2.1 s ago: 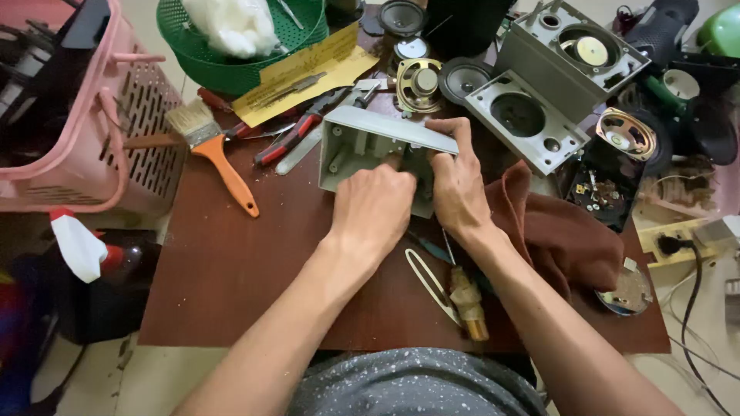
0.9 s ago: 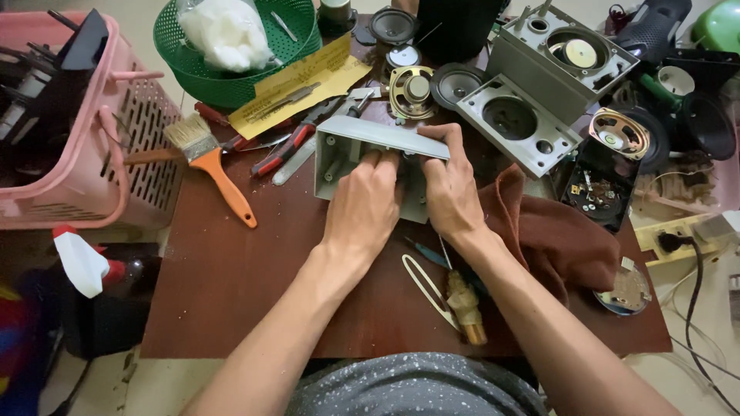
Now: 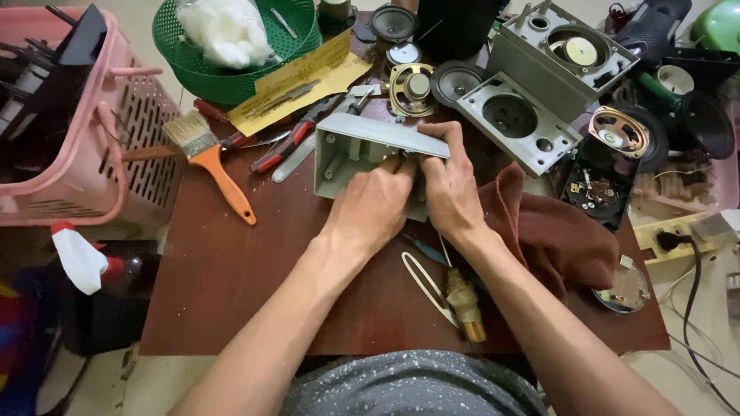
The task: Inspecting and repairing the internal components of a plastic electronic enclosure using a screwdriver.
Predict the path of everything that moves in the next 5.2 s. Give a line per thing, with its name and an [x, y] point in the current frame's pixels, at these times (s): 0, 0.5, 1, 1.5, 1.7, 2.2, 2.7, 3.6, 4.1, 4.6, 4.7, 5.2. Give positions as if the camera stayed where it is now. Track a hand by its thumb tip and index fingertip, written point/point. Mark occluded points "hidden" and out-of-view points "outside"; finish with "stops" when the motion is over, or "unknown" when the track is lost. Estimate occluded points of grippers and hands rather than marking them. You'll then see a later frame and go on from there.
small gray sandpaper piece: hidden hidden hidden hidden hidden hidden hidden hidden [341, 197] [340, 198] [343, 201] [348, 211]
left hand: [389, 197]/[396, 192] [398, 188]/[401, 188] [393, 200]/[395, 208] [400, 186]/[401, 189] [393, 204]/[394, 209] [394, 188]/[396, 193] [384, 192]/[388, 199] [353, 226]/[362, 224] [335, 223]/[342, 213] [336, 209]/[346, 198] [341, 214]/[351, 203] [339, 215]/[345, 210]
right hand: [428, 162]/[421, 129] [428, 169]/[420, 130] [429, 172]/[419, 132] [428, 170]/[420, 130] [429, 172]/[417, 132] [429, 168]/[420, 130] [430, 168]/[420, 131] [425, 174]/[414, 133] [424, 181]/[414, 137] [423, 179]/[415, 136] [419, 176]/[415, 129] [374, 215]/[380, 191]

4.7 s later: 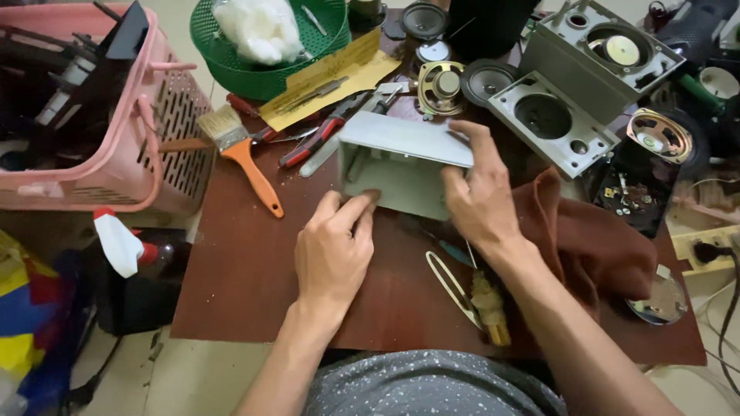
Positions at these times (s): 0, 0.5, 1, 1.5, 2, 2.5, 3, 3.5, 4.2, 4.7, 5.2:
small gray sandpaper piece: [370, 198] [375, 207] [380, 196] [384, 187] hidden hidden hidden hidden hidden hidden hidden
long white plastic loop: [452, 289] hidden hidden hidden hidden hidden [450, 300] [447, 304] [449, 324] [457, 319] [470, 342]
left hand: [368, 210]/[378, 200] [366, 211]/[371, 206] [356, 195]/[344, 178] [353, 198]/[349, 190] [354, 201]/[352, 195] [352, 205]/[350, 195] [353, 206]/[350, 194] [354, 207]/[347, 196] [354, 205]/[347, 194] [355, 204]/[352, 189] [359, 209]/[352, 182]
right hand: [447, 175]/[445, 127] [401, 212]/[408, 188] [384, 185]/[382, 185] [368, 186]/[390, 181] [368, 191]/[393, 183] [374, 178]/[394, 166] [377, 201]/[378, 191] [380, 196]/[375, 190] [377, 178]/[369, 163] [372, 188]/[384, 178] [374, 192]/[376, 182]

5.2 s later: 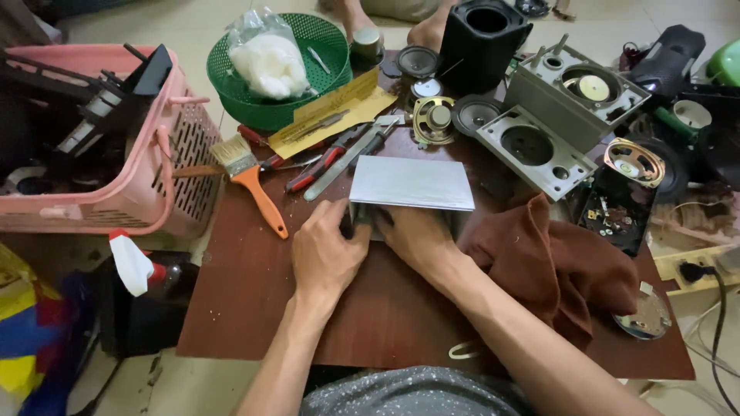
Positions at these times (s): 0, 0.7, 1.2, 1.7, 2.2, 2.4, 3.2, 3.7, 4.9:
gray plastic enclosure: [412, 193] [411, 196] [412, 194] [411, 194] [412, 194] [411, 194] [411, 196] [414, 190] [427, 171]
long white plastic loop: [465, 351] [456, 332] [456, 332] [456, 332] [456, 332] [456, 332] [456, 332] [458, 320] [472, 326]
left hand: [360, 229]/[354, 204] [362, 229]/[354, 215] [362, 232]/[355, 214] [361, 231]/[355, 213] [360, 231]/[355, 215] [360, 232]/[355, 213] [361, 232]/[355, 217] [361, 221]/[355, 206] [385, 151]/[373, 149]
right hand: [374, 214]/[375, 205] [378, 219]/[382, 206] [364, 225]/[366, 215] [376, 210]/[384, 206] [368, 223]/[371, 217] [374, 217]/[378, 207] [368, 230]/[371, 220] [369, 208]/[383, 193] [389, 188]/[393, 175]

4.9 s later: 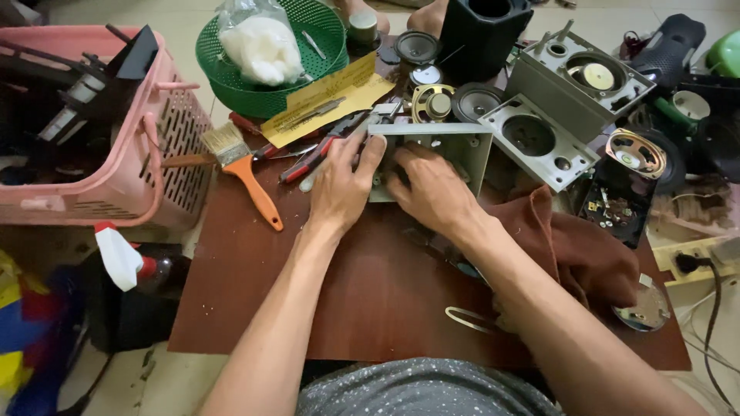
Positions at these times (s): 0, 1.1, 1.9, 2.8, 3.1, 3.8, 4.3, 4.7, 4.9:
left hand: [385, 141]/[372, 138] [373, 142]/[372, 121] stops
right hand: [388, 179]/[392, 165] [378, 194]/[388, 199] [377, 184]/[382, 185] [371, 196]/[378, 200] [371, 199]/[385, 206] [374, 213]/[388, 223] [377, 213]/[399, 221] [371, 225]/[384, 207] [374, 246]/[381, 222]

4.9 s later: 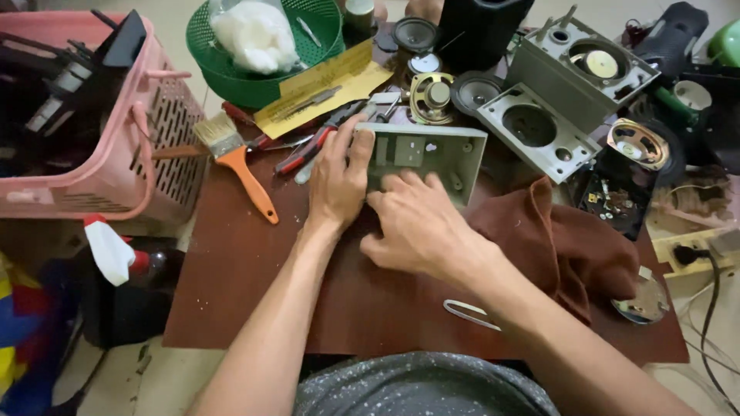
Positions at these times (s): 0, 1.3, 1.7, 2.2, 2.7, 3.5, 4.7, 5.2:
right hand: [370, 240]/[378, 215] [382, 220]/[391, 213] [374, 220]/[376, 209] [376, 241]/[382, 223] [378, 215]/[389, 210] [384, 218]/[390, 208] [374, 226]/[384, 213] [390, 240]/[381, 212]

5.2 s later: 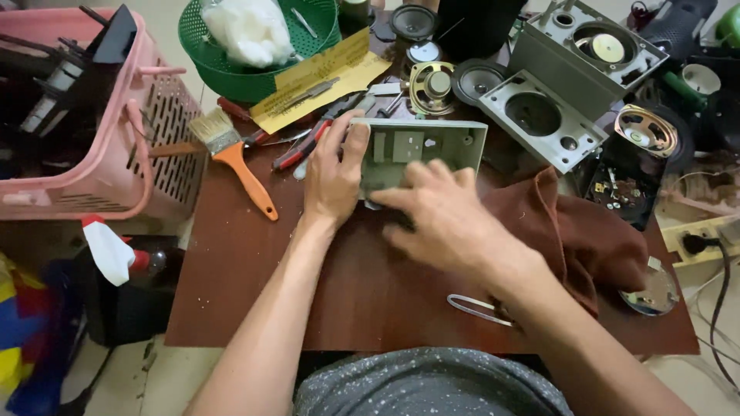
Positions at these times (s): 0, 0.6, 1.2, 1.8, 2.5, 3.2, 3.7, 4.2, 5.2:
small gray sandpaper piece: [372, 205] [406, 165] [397, 166] [382, 173] [384, 172] hidden hidden hidden hidden
right hand: [392, 235]/[382, 206] [415, 166]/[399, 154] [390, 173]/[392, 151] [383, 174]/[374, 160] [370, 182]/[366, 180] [374, 174]/[384, 172] [361, 184]/[369, 181] [372, 180]/[378, 181] [364, 185]/[370, 181]

